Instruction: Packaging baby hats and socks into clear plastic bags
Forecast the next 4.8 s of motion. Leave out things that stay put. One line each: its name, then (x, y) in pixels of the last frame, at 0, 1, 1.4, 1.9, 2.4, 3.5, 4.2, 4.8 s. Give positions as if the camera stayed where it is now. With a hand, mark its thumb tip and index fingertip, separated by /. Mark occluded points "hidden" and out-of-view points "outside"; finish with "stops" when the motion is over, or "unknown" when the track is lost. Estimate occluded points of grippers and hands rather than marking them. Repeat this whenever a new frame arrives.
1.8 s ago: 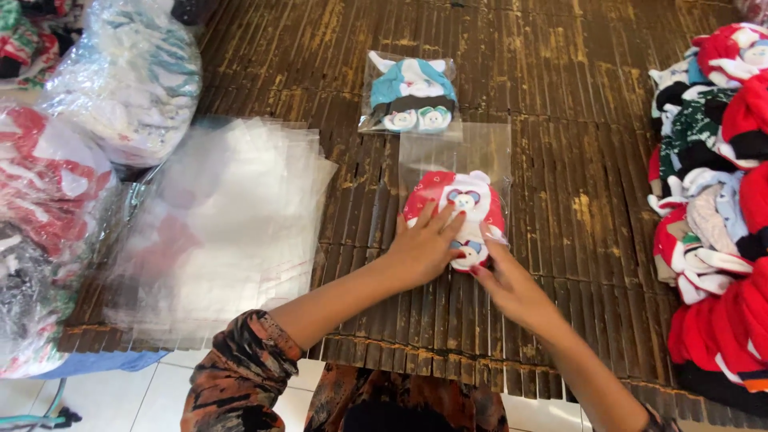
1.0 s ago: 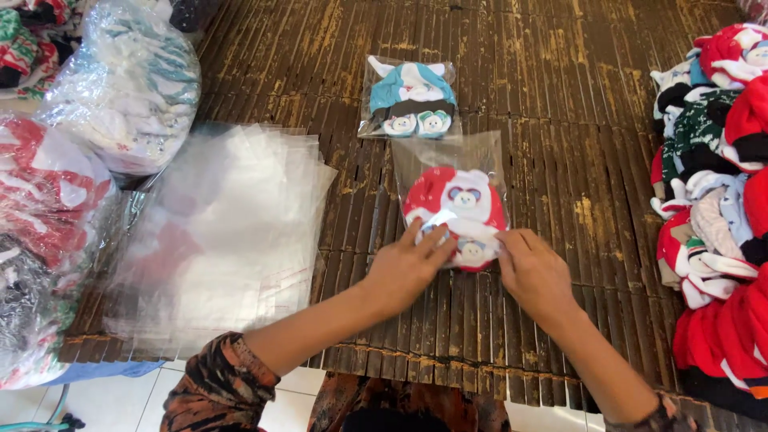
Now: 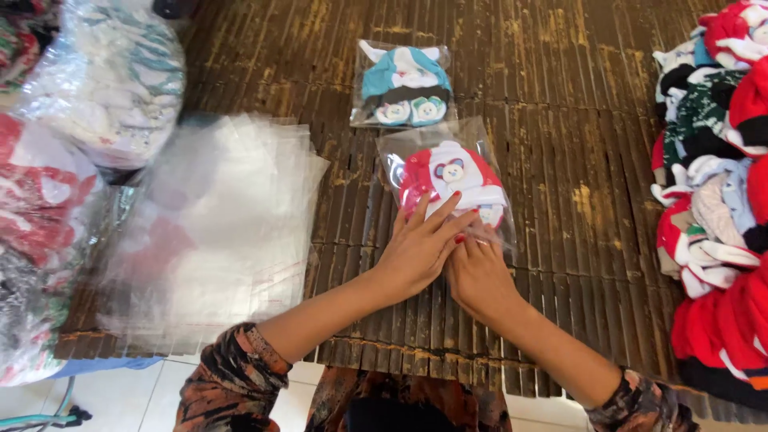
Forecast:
red mouse hat and socks set in clear bag: (450, 186) (449, 191) (448, 189) (450, 169) (445, 175) (409, 74) (401, 68) (401, 68)
stack of red baby hats and socks: (725, 334) (725, 334) (725, 334) (725, 334) (725, 334) (725, 334) (725, 334) (756, 322)
left hand: (458, 236)/(475, 211) (398, 219)/(393, 223) (397, 219)/(392, 215) (392, 203)/(391, 201) (405, 185)/(380, 172) (367, 77)/(363, 63) (400, 143)/(401, 123) (455, 193)/(458, 172)
right hand: (447, 263)/(450, 237) (517, 202)/(514, 210) (509, 213)/(511, 218) (513, 200)/(510, 201) (496, 176)/(509, 167) (437, 84)/(450, 80) (669, 304)/(707, 237) (676, 328)/(679, 321)

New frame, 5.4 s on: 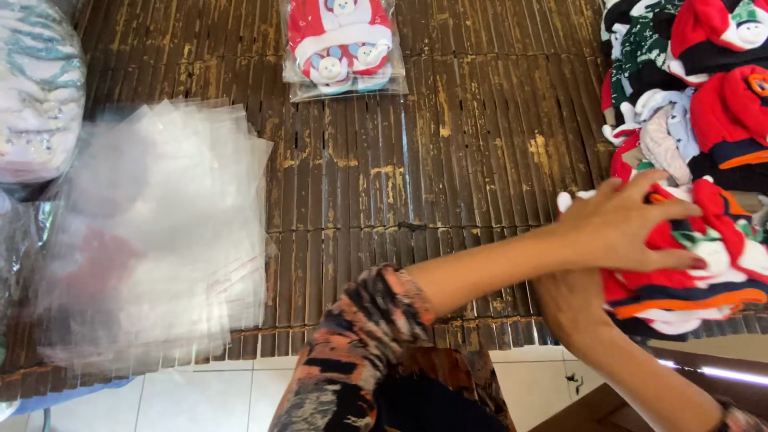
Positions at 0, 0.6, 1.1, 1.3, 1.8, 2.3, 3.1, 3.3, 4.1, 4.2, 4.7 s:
stack of red baby hats and socks: (684, 264) (620, 194) (598, 204) (597, 209) (586, 218) stops
red baby hat with white ears: (678, 274) (614, 188) (592, 198) (597, 196) (605, 111) (389, 187) (382, 200) (371, 192) (379, 194) (378, 192) (370, 197)
red baby sock with animal face: (702, 240) (615, 161) (587, 171) (586, 170) (468, 181) (383, 190) (374, 194) (376, 182) (381, 204) (385, 199) (377, 199)
red baby sock with animal face: (742, 234) (675, 155) (657, 156) (653, 156) (514, 173) (412, 185) (412, 183) (421, 187) stops
left hand: (692, 266)/(695, 214) (585, 189)/(613, 142) (563, 213)/(566, 134) (551, 210)/(541, 134) (449, 135)/(496, 164) (364, 183)/(362, 156) (357, 171)/(349, 158) (370, 152)/(367, 139) (378, 152)/(381, 166) (373, 150)/(382, 150) (350, 197)/(349, 194)
right hand: (556, 269)/(546, 238) (489, 220)/(491, 198) (588, 250)/(574, 189) (591, 241)/(572, 190) (659, 96)/(656, 74) (434, 166)/(435, 157) (432, 172)/(430, 158) (369, 234)/(372, 192) (398, 203)/(411, 184) (405, 197)/(417, 179) (405, 204)/(396, 203)

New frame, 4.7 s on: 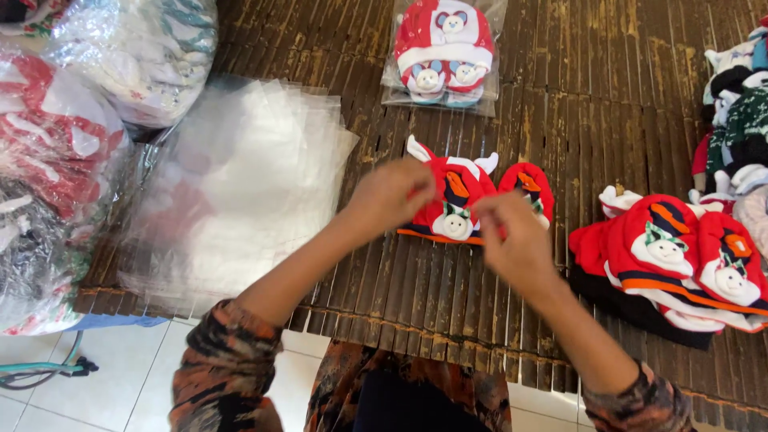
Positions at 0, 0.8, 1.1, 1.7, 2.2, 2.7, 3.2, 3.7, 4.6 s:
red baby hat with white ears: (449, 199) (466, 185) (472, 180) (476, 175) (466, 182) (467, 185) (461, 183) (465, 186) (469, 183)
red baby sock with animal face: (455, 203) (487, 165) (527, 170) (467, 212) (445, 224) (440, 232) (444, 236) (446, 238) (445, 227)
red baby sock with animal face: (528, 193) (528, 193) (528, 193) (528, 193) (528, 193) (528, 193) (528, 193) (552, 183) (554, 176)
left hand: (429, 195)/(428, 191) (439, 202)/(439, 198) (449, 191)/(444, 187) (460, 192)/(469, 183) (427, 212)/(438, 193) (432, 203)/(437, 209) (436, 219)/(441, 218) (436, 235)/(450, 220) (476, 198)/(475, 196)
right hand: (482, 213)/(474, 210) (499, 185)/(498, 164) (521, 192)/(550, 159) (464, 217)/(472, 204) (470, 231)/(467, 218) (442, 247)/(439, 241) (480, 222)/(476, 217) (534, 229)/(532, 190) (555, 191)/(551, 156)

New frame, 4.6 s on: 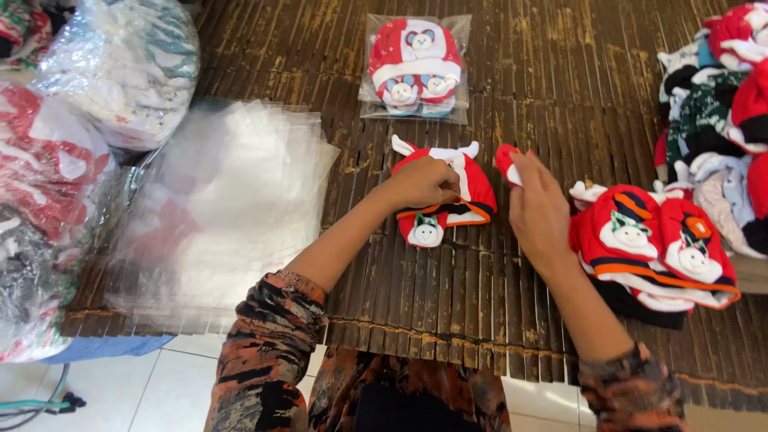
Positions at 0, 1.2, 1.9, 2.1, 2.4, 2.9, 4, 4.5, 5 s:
red baby sock with animal face: (425, 228) (446, 236) (446, 234) (439, 229) (436, 229) (427, 232) (427, 232) (424, 230) (420, 230)
red baby sock with animal face: (510, 166) (481, 217) (480, 222) (474, 221) (481, 216) (478, 216) (463, 229) stops
left hand: (452, 199)/(451, 197) (452, 215)/(467, 201) (451, 221)/(464, 215) (436, 203)/(449, 203) (429, 216)/(436, 205) (423, 210)/(429, 211) (413, 222)/(426, 207) (408, 214)/(430, 207) (255, 221)/(246, 200)
right hand: (522, 187)/(515, 155) (470, 226)/(463, 208) (489, 235)/(500, 217) (460, 241)/(471, 234) (445, 236)/(448, 232) (440, 245)/(439, 237) (454, 212)/(455, 204) (487, 217)/(478, 205) (486, 221)/(478, 205)

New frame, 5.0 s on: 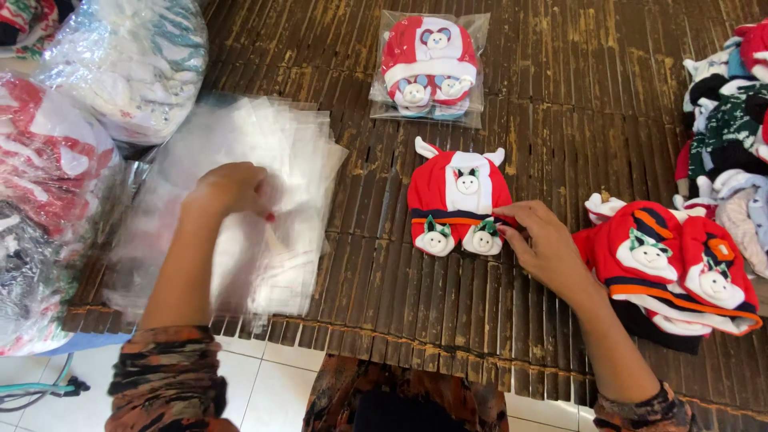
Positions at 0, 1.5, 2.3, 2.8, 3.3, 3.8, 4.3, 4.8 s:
red baby hat with white ears: (460, 190) (461, 189) (480, 233) (480, 234) (539, 224) (486, 243) (476, 251) (476, 226)
red baby sock with animal face: (434, 236) (434, 236) (480, 295) (483, 294) (535, 307) (504, 308) (503, 315) (487, 289)
red baby sock with animal face: (482, 236) (485, 236) (517, 264) (510, 269) (578, 283) (528, 281) (525, 282) (520, 264)
clear plastic bag: (252, 216) (398, 149) (405, 180) (408, 182) (388, 171) (395, 158) (396, 168) (395, 170)
left hand: (266, 222)/(257, 200) (377, 164)/(385, 163) (467, 233)/(470, 221) (465, 223)/(462, 217) (412, 208)/(417, 194) (414, 200)/(431, 190) (433, 189)/(451, 173) (420, 216)/(452, 197)
right hand: (503, 229)/(496, 212) (495, 202)/(514, 213) (498, 223)/(515, 193) (481, 247)/(504, 204) (569, 253)/(606, 208) (507, 256)/(514, 216) (501, 261)/(497, 226) (500, 243)/(513, 208)

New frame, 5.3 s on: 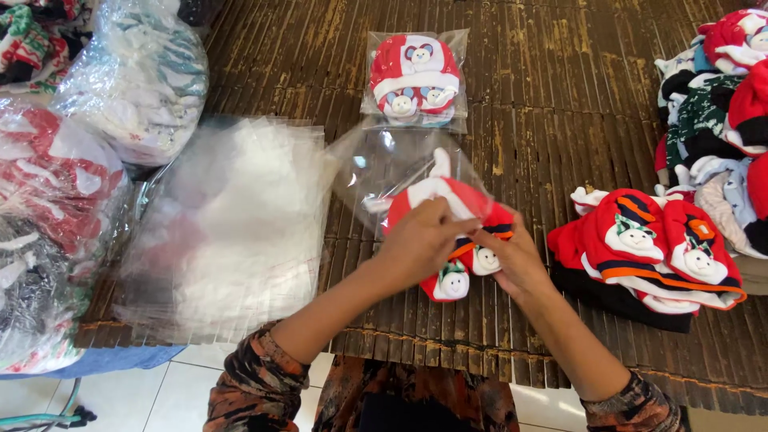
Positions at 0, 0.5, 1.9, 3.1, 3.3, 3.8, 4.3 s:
red baby hat with white ears: (448, 216) (452, 208) (446, 206) (449, 179) (448, 174) (451, 175) (438, 178)
red baby sock with animal face: (450, 281) (451, 280) (425, 242) (437, 217) (439, 214) (438, 218) (409, 214)
red baby sock with animal face: (486, 257) (487, 254) (468, 244) (480, 214) (480, 207) (479, 207) (453, 216)
clear plastic bag: (406, 182) (435, 181) (443, 200) (448, 193) (447, 191) (450, 200) (436, 203)
left hand: (451, 235)/(478, 222) (471, 244)/(503, 212) (412, 260)/(438, 233) (463, 258)/(476, 235) (461, 259)/(473, 237) (403, 232)/(401, 240) (381, 222)/(377, 217)
right hand: (468, 233)/(489, 205) (476, 227)/(490, 209) (475, 263)/(480, 221) (453, 264)/(441, 233) (445, 274)/(442, 237) (519, 217)/(517, 206) (511, 224)/(507, 226)

